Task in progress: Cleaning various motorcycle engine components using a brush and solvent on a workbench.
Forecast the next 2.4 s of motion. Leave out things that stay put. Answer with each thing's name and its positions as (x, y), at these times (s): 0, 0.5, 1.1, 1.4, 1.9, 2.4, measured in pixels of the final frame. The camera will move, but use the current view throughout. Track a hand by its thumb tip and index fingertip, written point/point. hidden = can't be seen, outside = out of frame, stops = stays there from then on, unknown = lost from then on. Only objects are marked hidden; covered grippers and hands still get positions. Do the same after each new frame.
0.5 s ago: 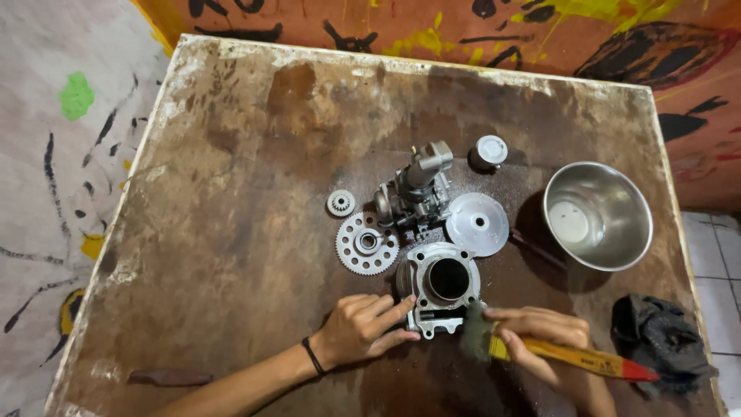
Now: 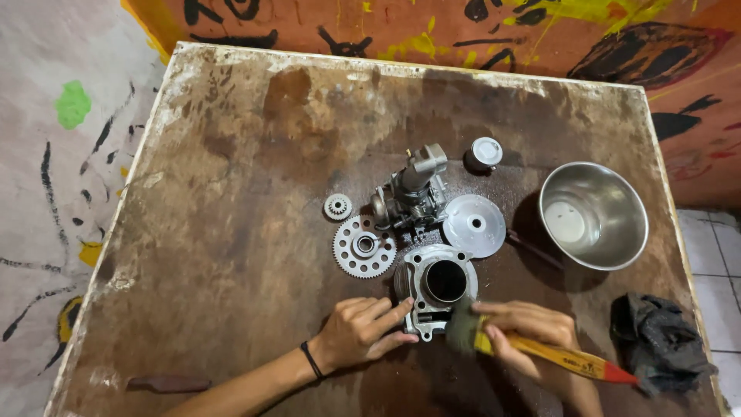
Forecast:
yellow-handled paintbrush with red tip: (540, 349) (523, 347) (517, 327) (515, 330) (506, 335) (511, 342)
right hand: (489, 329)/(489, 327) (474, 320)/(473, 319) (471, 321)/(469, 306) (470, 325)/(462, 313) (456, 325)/(450, 313) (459, 327)/(453, 315)

